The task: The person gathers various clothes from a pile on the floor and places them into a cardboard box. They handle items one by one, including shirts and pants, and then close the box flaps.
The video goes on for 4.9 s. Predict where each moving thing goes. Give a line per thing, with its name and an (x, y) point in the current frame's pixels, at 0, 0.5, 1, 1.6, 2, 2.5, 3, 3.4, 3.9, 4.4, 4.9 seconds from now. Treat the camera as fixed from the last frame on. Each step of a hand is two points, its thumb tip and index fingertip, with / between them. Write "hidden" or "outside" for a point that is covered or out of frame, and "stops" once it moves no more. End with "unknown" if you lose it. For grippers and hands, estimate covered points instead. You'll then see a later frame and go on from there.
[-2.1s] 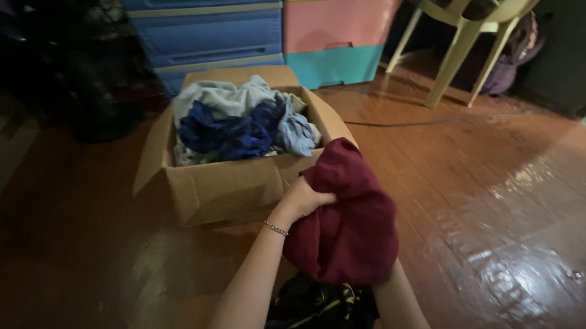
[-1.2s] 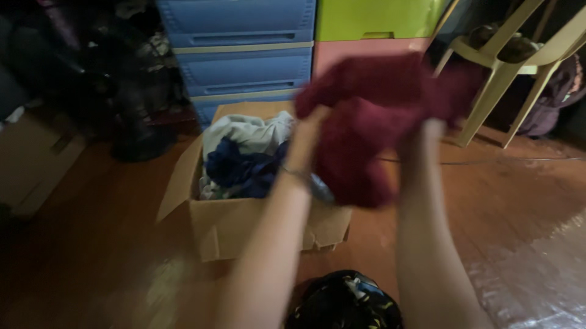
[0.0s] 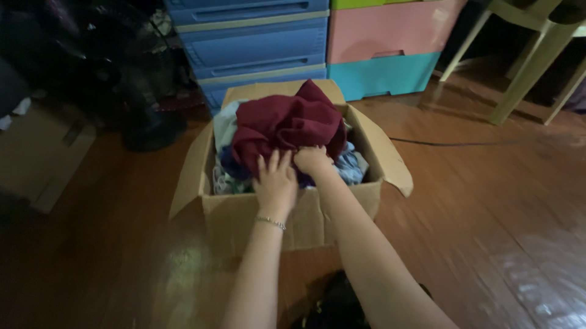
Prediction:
maroon garment: (288, 126) (285, 138) (285, 138) (285, 138) (285, 138) (285, 138) (262, 170) (267, 211) (276, 213) (286, 196) (289, 162)
black garment with yellow stripes: (334, 306) (334, 306) outside outside (469, 275) (381, 37) (315, 99) (313, 126) (303, 104) (296, 68) (288, 18)
left hand: (294, 168)/(290, 146) (288, 179)/(275, 151) (334, 275)/(336, 245) (385, 325)/(366, 269) (427, 237)/(408, 195) (353, 137)/(304, 74) (297, 184)/(271, 141) (304, 223)/(282, 187) (302, 208)/(288, 184) (314, 187)/(287, 168) (198, 201)/(184, 210)
right hand: (287, 156)/(292, 148) (363, 211)/(382, 181) outside/(358, 288) (397, 302)/(373, 297) (461, 257)/(430, 237) (361, 99)/(359, 109) (304, 194)/(317, 165) (321, 217)/(329, 198) (326, 192)/(336, 186) (319, 174)/(334, 171) (423, 204)/(402, 209)

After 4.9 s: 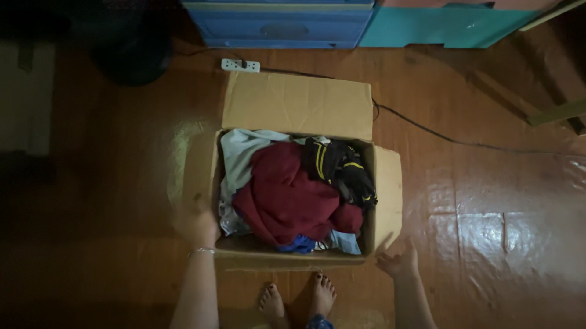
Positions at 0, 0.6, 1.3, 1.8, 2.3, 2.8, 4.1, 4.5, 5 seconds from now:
cardboard box: (295, 187) (295, 188) (294, 186) (293, 187) (294, 182) (296, 187) (292, 195) (297, 195) (306, 196)
left hand: (201, 195)/(187, 195) (242, 222)/(229, 204) (288, 229)/(274, 201) (297, 223)/(274, 195) (287, 229)/(269, 199) (279, 256)/(258, 236) (311, 211)/(276, 191) (272, 205)/(242, 181) (261, 200)/(244, 165)
right hand: (405, 225)/(385, 223) (345, 233)/(352, 226) (304, 235)/(313, 207) (350, 244)/(352, 247) (383, 259)/(368, 246) (391, 277)/(372, 247) (329, 185)/(361, 147) (343, 181)/(379, 168) (347, 179)/(374, 179)

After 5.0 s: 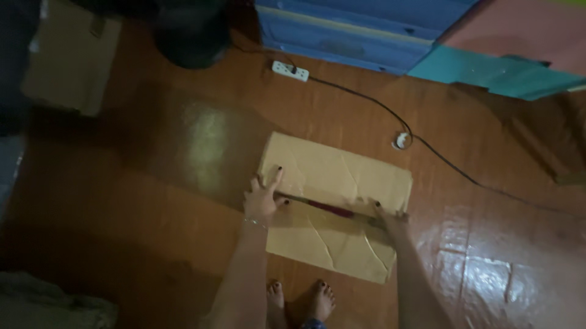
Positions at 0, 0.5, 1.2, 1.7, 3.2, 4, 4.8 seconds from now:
cardboard box: (331, 208) (335, 209) (186, 213) outside outside outside outside
left hand: (287, 202)/(278, 166) (288, 203)/(262, 183) (156, 234)/(144, 223) outside outside (62, 261)/(32, 253) outside
right hand: (372, 200)/(396, 205) (376, 205)/(407, 213) (253, 175)/(277, 172) (51, 182)/(74, 151) (26, 167)/(60, 165) (239, 251)/(260, 243) outside

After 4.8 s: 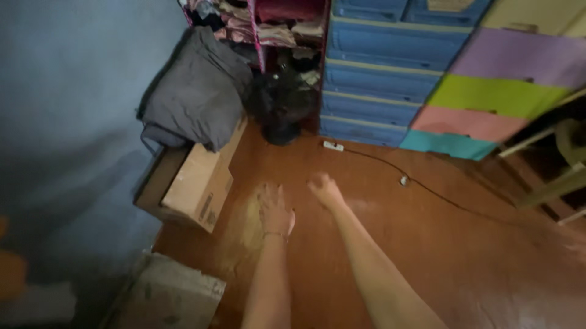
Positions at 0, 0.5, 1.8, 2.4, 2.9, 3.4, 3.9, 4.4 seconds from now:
left hand: (294, 209)/(280, 182) (294, 210)/(274, 175) outside outside outside outside outside outside
right hand: (304, 181)/(315, 172) (332, 185)/(361, 162) outside outside outside outside outside outside

